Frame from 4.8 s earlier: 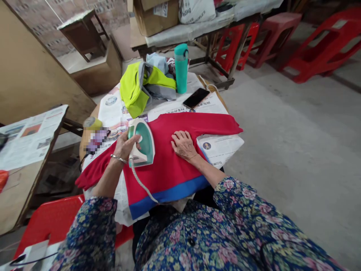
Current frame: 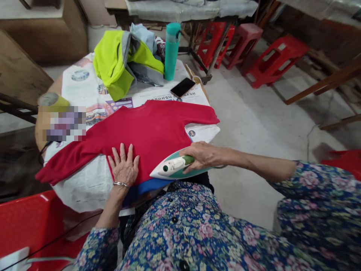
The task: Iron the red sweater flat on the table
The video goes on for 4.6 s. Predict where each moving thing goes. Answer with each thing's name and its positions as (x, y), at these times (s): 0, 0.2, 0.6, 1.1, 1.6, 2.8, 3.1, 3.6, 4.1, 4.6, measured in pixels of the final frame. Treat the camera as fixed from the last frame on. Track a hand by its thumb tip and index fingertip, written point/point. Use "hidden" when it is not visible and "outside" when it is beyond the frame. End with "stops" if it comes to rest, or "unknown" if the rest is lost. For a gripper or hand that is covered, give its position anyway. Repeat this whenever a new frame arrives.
white and green iron: (179, 166) (187, 154) (188, 123) (204, 124) (202, 125) (193, 125) (184, 126) (192, 126) stops
left hand: (135, 156)/(130, 145) (137, 156)/(130, 145) (137, 154)/(129, 143) (137, 153)/(129, 142) (137, 152)/(130, 142) (137, 151)/(130, 141) (139, 153)/(134, 142) (154, 147)/(156, 141) (170, 142)/(166, 132) (171, 142)/(166, 131)
right hand: (188, 169)/(187, 165) (188, 158)/(194, 151) (180, 116)/(187, 117) (199, 111)/(204, 115) (198, 114)/(200, 114) (190, 115)/(196, 117) (175, 114)/(184, 116) (187, 110)/(193, 114) stops

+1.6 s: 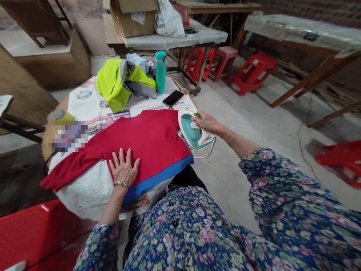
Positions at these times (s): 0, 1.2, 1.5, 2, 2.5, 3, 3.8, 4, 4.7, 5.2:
white and green iron: (193, 129) (184, 128) (177, 130) (184, 130) (185, 130) (185, 129) (186, 130) (186, 130) (191, 128) (188, 126)
left hand: (136, 158)/(129, 150) (136, 158)/(129, 149) (138, 160)/(133, 149) (152, 152)/(153, 147) (166, 147)/(163, 138) (168, 147)/(163, 137) (168, 147)/(164, 137) (168, 147)/(166, 137) (178, 145)/(172, 136) (189, 159)/(187, 147)
right hand: (189, 119)/(190, 119) (181, 120)/(186, 121) (168, 120)/(175, 120) (179, 117)/(184, 119) (179, 117)/(184, 119) (179, 117)/(184, 119) (179, 117)/(184, 118) (179, 117)/(184, 118) (184, 116)/(189, 117) (180, 116)/(184, 116)

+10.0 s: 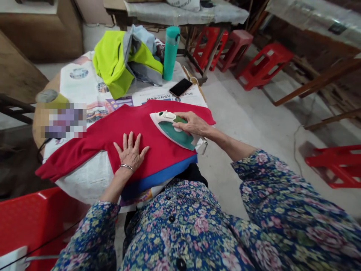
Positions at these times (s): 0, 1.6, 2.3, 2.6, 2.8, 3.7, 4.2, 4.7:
white and green iron: (175, 129) (170, 109) (177, 119) (175, 117) (157, 128) (108, 141) (95, 161) (158, 134)
left hand: (145, 146)/(138, 135) (164, 166)/(165, 153) (169, 170)/(168, 154) (181, 176)/(182, 158) (182, 180)/(183, 161) (156, 175)/(154, 161) (156, 175)/(154, 162) (151, 173)/(144, 166)
right hand: (172, 127)/(166, 120) (159, 100)/(163, 100) (169, 111)/(172, 112) (162, 112)/(165, 113) (148, 124)/(147, 123) (87, 140)/(88, 140) (72, 162)/(77, 162) (148, 127)/(153, 127)

